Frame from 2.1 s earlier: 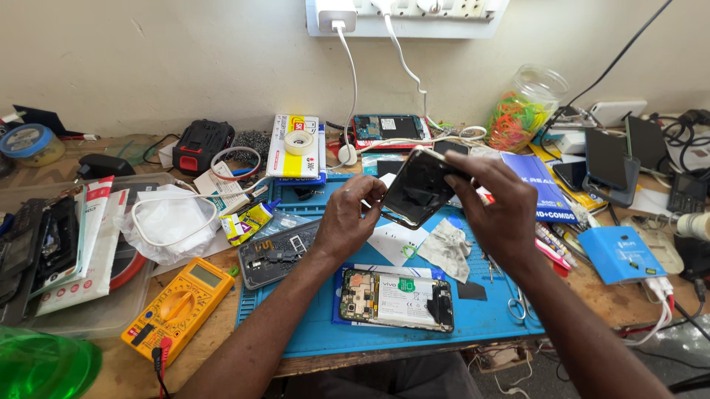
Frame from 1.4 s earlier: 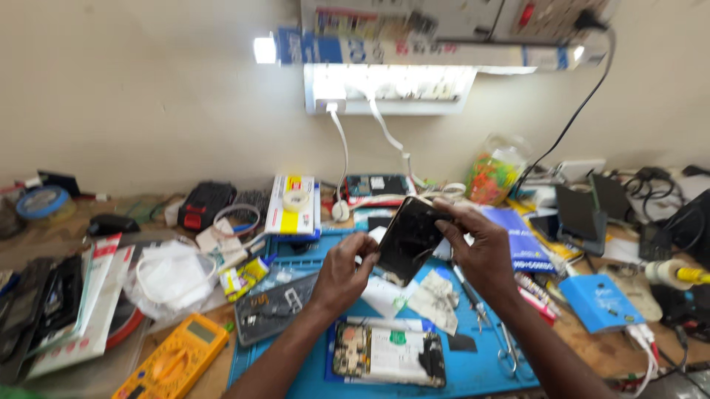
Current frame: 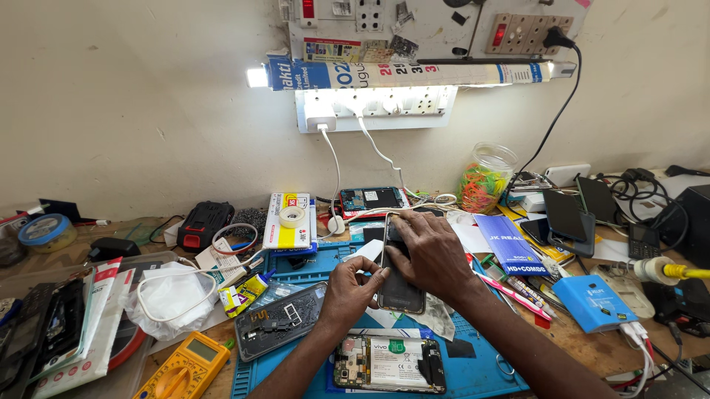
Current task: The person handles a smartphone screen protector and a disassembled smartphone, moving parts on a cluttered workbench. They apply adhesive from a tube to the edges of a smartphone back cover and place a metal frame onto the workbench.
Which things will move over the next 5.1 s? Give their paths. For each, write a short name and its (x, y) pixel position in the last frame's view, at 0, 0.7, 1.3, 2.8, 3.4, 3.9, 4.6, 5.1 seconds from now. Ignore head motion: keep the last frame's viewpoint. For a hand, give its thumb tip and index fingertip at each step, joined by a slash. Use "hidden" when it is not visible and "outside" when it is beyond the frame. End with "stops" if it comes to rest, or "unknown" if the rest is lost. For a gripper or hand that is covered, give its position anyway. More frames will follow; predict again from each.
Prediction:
gold phone back cover: (402, 266) (398, 257) (388, 259) (359, 262) (354, 260) (352, 288) (354, 280) (358, 277)
gold metal phone frame: (401, 267) (398, 259) (388, 262) (350, 271) (347, 268) (350, 290) (352, 281) (351, 258)
left hand: (387, 272)/(382, 276) (381, 267)/(379, 274) (387, 274)/(375, 261) (326, 245)/(364, 234) (330, 251)/(344, 235) (271, 246)/(330, 232) (305, 239)/(322, 236) (316, 241)/(340, 238)
right hand: (394, 250)/(399, 219) (462, 218)/(458, 216) (410, 275)/(405, 258) (379, 309)/(372, 290) (388, 288)/(391, 254) (368, 279)/(365, 270) (343, 267)/(351, 256) (358, 277)/(364, 258)

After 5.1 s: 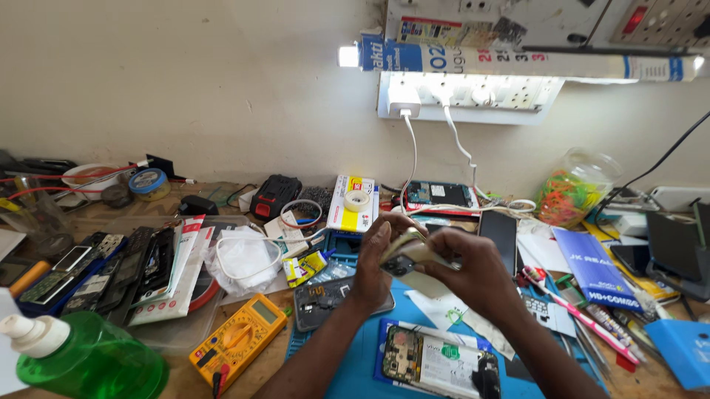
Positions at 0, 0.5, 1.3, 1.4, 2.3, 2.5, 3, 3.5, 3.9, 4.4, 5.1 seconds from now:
gold phone back cover: (423, 269) (471, 233) (474, 221) (467, 225) (467, 233) (469, 235) (470, 240) (469, 243) (457, 250) (450, 260) (450, 254)
gold metal phone frame: (418, 249) (474, 235) (477, 223) (474, 227) (450, 235) (452, 239) (451, 240) (448, 243) (452, 220) (450, 257) (439, 257)
left hand: (387, 225)/(411, 227) (425, 262)/(423, 249) (430, 244)/(426, 225) (439, 251)/(443, 237) (439, 267)/(437, 251) (438, 267)/(435, 256) (434, 267)/(436, 257) (432, 267)/(437, 258) (412, 229)/(421, 223) (423, 239)/(427, 222) (428, 249)/(432, 224)
right hand: (421, 270)/(430, 251) (453, 266)/(459, 265) (468, 259)/(475, 263) (466, 272)/(462, 263) (460, 285)/(450, 273) (460, 284)/(449, 273) (459, 290)/(454, 283) (455, 294)/(456, 289) (472, 246)/(475, 238) (458, 238)/(458, 218) (432, 278)/(451, 200)

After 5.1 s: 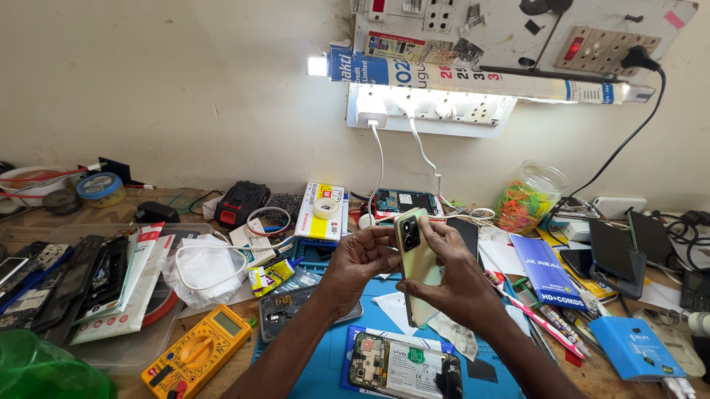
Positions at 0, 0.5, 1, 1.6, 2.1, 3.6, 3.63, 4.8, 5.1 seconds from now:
gold phone back cover: (419, 266) (416, 266) (417, 260) (420, 260) (421, 257) (419, 260) (420, 261) (419, 293) (419, 294)
gold metal phone frame: (408, 269) (407, 269) (408, 264) (411, 268) (411, 264) (409, 267) (410, 268) (417, 291) (417, 292)
left hand: (398, 261)/(401, 235) (394, 258)/(398, 221) (397, 259)/(398, 221) (401, 266)/(402, 223) (408, 275)/(404, 220) (401, 269)/(400, 221) (397, 265)/(396, 218) (389, 252)/(390, 241) (385, 255)/(392, 243)
right hand: (401, 291)/(420, 212) (414, 272)/(424, 219) (410, 280)/(426, 226) (404, 285)/(426, 227) (407, 283)/(428, 227) (409, 287)/(429, 229) (411, 288)/(427, 229) (397, 254)/(398, 240) (402, 253)/(402, 247)

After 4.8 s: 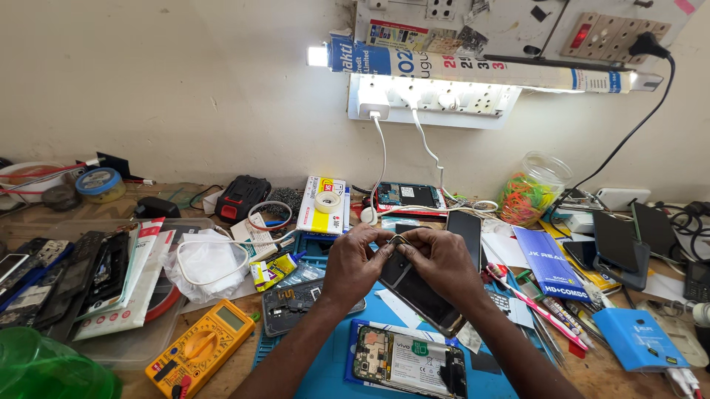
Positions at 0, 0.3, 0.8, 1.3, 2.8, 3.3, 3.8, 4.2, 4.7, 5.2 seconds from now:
gold phone back cover: (424, 288) (424, 289) (425, 288) (426, 280) (417, 277) (413, 272) (408, 267) (404, 262) stops
gold metal phone frame: (422, 286) (421, 287) (423, 286) (425, 280) (416, 277) (412, 273) (407, 269) (403, 266) stops
left hand: (393, 246)/(394, 236) (389, 250)/(396, 238) (388, 249)/(395, 236) (384, 245)/(386, 234) (389, 250)/(386, 240) (390, 253)/(386, 241) (398, 266)/(385, 242) (392, 265)/(378, 241) (397, 264)/(380, 243) (399, 262)/(380, 241)
right hand: (401, 249)/(402, 235) (406, 248)/(406, 242) (403, 250)/(405, 244) (415, 260)/(411, 237) (408, 268)/(414, 265) (410, 265)/(413, 263) (410, 264)/(412, 258) stops

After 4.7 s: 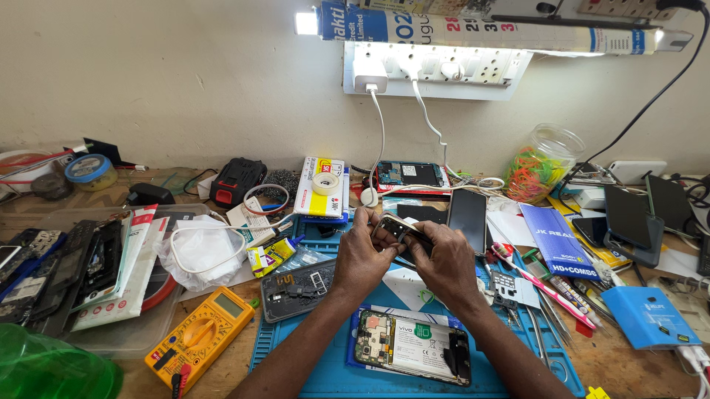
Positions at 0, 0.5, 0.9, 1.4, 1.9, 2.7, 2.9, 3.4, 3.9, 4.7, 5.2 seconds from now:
gold phone back cover: (407, 242) (405, 239) (420, 238) (426, 241) (453, 214) (503, 247) stops
gold metal phone frame: (405, 247) (403, 246) (414, 252) (429, 258) (428, 239) (364, 176) (369, 175) (311, 298) (393, 326) (407, 336) (409, 356)
disassembled smartphone with exposed battery: (413, 346) (413, 346) (413, 346) (413, 346) (413, 346) (405, 339) (405, 334) (416, 352) (546, 222) (566, 248) (566, 248)
left hand: (399, 245)/(381, 224) (400, 243)/(381, 222) (402, 243)/(390, 224) (407, 252)/(401, 246) (379, 210)/(391, 219) (322, 180)/(332, 175) (314, 175)/(324, 169) (236, 302)/(247, 284) (331, 377)/(348, 374) (355, 372)/(354, 302) (321, 344)/(315, 298)
right hand: (409, 242)/(413, 233) (410, 239)/(413, 234) (413, 252)/(416, 213) (425, 260)/(405, 226) (470, 207)/(461, 205) (423, 373)/(420, 307) (416, 365)/(404, 302) (413, 389)/(398, 301) (544, 248)/(574, 234) (517, 330)/(519, 306) (563, 362)/(550, 344)

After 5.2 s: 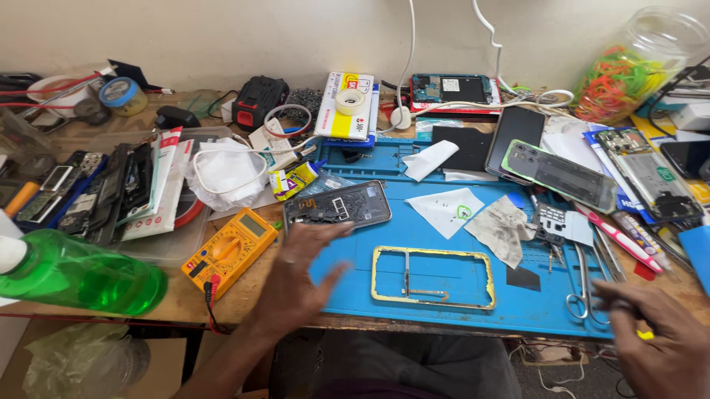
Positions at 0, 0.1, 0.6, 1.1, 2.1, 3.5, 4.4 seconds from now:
gold phone back cover: (558, 176) (558, 176) (558, 176) (558, 176) (560, 177) (344, 281) (258, 252)
left hand: (350, 271)/(344, 227) (306, 247)/(309, 221) (367, 320)/(365, 278) (354, 275)/(349, 238) (354, 275)/(341, 236) (288, 274)/(348, 234) (193, 258)/(256, 203)
right hand: (622, 304)/(608, 284) (637, 311)/(619, 298) (505, 304)/(506, 283) (568, 256)/(579, 227) (562, 222)/(599, 150) (351, 380)/(339, 312) (516, 287)/(511, 262)

